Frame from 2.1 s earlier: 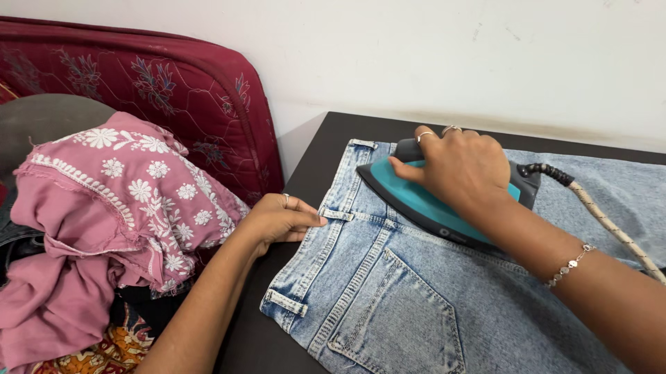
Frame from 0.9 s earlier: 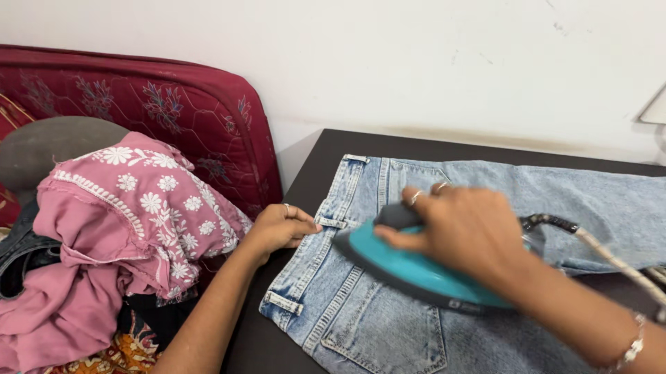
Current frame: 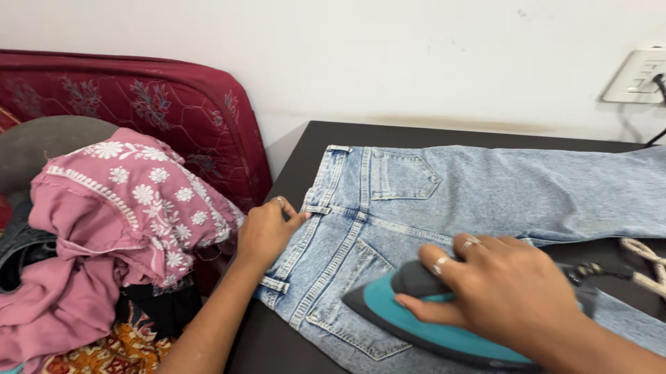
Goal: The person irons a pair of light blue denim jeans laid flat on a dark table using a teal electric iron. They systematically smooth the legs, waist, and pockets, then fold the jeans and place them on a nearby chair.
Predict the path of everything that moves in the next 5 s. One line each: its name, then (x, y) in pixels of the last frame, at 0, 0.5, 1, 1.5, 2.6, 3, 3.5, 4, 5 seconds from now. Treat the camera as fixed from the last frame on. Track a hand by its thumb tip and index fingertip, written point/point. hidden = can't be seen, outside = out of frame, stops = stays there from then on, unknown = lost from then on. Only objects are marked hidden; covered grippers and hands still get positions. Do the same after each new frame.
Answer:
teal electric iron: (458, 312) (523, 339) (555, 347) outside outside outside outside outside outside
light blue denim jeans: (479, 223) (479, 223) (479, 223) (479, 223) (559, 229) (568, 242) (534, 248) (552, 244) outside
left hand: (308, 215)/(289, 221) (385, 232)/(384, 200) (372, 253)/(365, 212) (533, 290)/(511, 223) (631, 270)/(606, 230) outside (655, 278)/(626, 235) (648, 286)/(577, 245) outside
right hand: (411, 306)/(435, 260) (485, 334)/(511, 285) (528, 362)/(544, 302) outside outside outside outside outside outside

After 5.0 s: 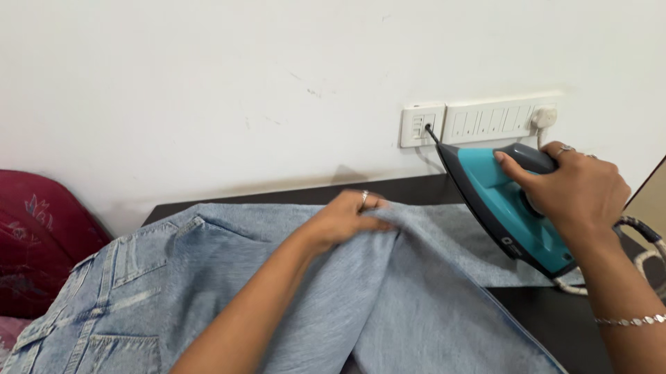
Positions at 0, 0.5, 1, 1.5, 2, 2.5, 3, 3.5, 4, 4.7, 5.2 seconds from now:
teal electric iron: (515, 208) (539, 206) (507, 201) (506, 179) (505, 197) (493, 185) (493, 185) (493, 185) hidden hidden hidden
light blue denim jeans: (302, 286) (307, 281) (304, 287) (280, 227) (268, 223) (274, 252) (247, 245) (136, 189) outside outside outside
left hand: (393, 228)/(400, 218) (358, 225)/(325, 196) (343, 238)/(320, 221) (246, 81)/(266, 99) (201, 54)/(223, 66) (299, 83)/(284, 91) (201, 80)/(221, 75) (32, 226)/(62, 181) outside outside outside
right hand: (501, 162)/(546, 160) (532, 160)/(581, 161) (500, 159)/(543, 161) (539, 163)/(548, 184) (546, 190)/(544, 204) (361, 212)/(404, 141) (242, 135)/(258, 87) outside outside outside outside

